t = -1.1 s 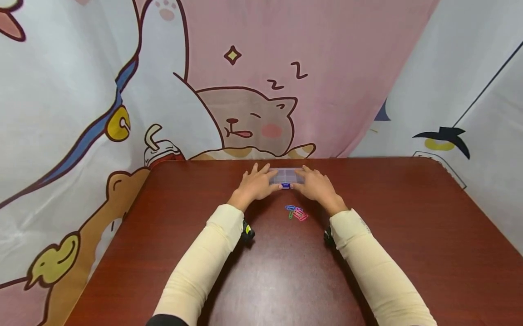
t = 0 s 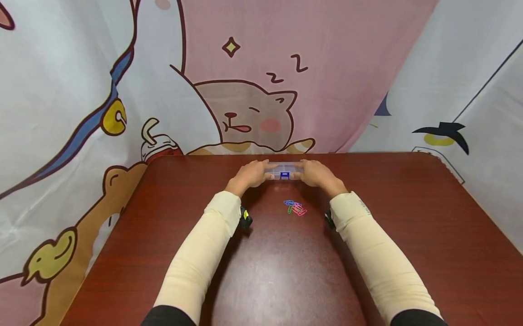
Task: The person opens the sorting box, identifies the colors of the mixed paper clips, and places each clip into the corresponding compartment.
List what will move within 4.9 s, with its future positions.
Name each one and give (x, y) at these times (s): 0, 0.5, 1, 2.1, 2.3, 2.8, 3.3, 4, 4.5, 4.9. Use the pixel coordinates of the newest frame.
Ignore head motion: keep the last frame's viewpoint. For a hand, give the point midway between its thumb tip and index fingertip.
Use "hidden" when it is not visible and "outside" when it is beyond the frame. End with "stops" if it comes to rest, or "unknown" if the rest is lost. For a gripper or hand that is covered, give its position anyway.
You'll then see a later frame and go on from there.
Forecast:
left hand: (282, 171) (282, 169) (282, 169) (282, 170) (282, 172) (282, 174) (280, 177) (271, 174) stops

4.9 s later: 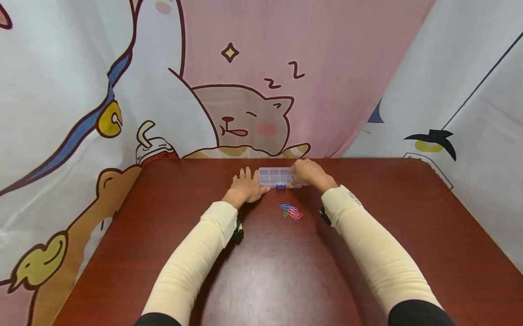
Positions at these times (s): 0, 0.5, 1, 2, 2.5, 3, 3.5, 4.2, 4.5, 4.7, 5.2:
right hand: (294, 178) (294, 175) (294, 167) (299, 150) (299, 151) (300, 150) (300, 150) (307, 147) (307, 152) (309, 159) (311, 172)

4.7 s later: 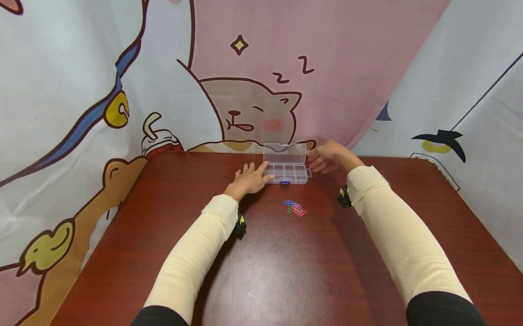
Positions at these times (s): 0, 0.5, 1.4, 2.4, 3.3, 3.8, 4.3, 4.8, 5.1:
right hand: (315, 157) (316, 169) (307, 190) (301, 202) (303, 203) stops

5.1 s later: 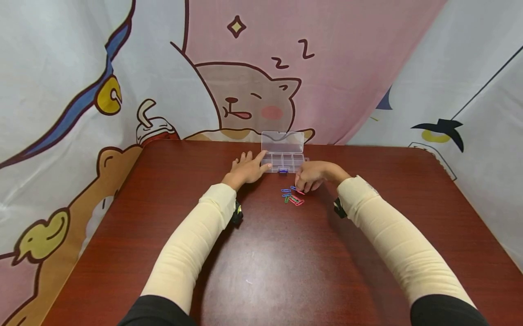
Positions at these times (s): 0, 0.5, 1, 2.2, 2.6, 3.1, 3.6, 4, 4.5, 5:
blue paper clip: (293, 187) (294, 185) (294, 176) hidden hidden hidden hidden hidden hidden hidden
right hand: (304, 190) (304, 187) (304, 178) (310, 162) (310, 167) (308, 181) (305, 190) (305, 192) stops

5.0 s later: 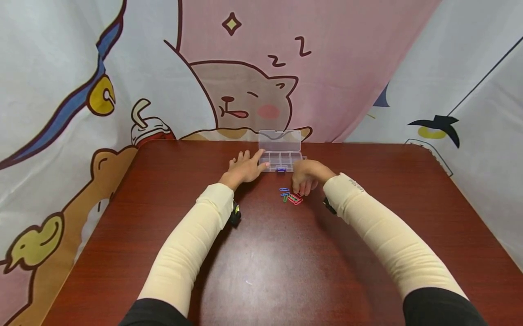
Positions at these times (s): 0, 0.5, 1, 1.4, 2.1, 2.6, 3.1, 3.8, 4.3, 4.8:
red paper clip: (297, 194) (297, 186) (298, 160) (300, 156) (294, 160) stops
right hand: (302, 193) (300, 184) (302, 158) (305, 150) (307, 151) (300, 160) (289, 178) (289, 190) stops

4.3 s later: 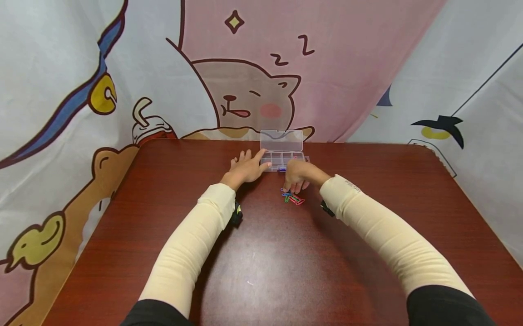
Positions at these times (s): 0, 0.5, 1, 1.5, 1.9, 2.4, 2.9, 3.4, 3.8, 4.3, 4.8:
blue paper clip: (285, 190) (285, 190) (286, 172) (296, 165) (297, 168) (297, 168) (297, 168) hidden hidden hidden hidden
right hand: (291, 191) (292, 191) (293, 174) (301, 159) (306, 158) (307, 157) (305, 167) (302, 178) (300, 188) (300, 195) (300, 197)

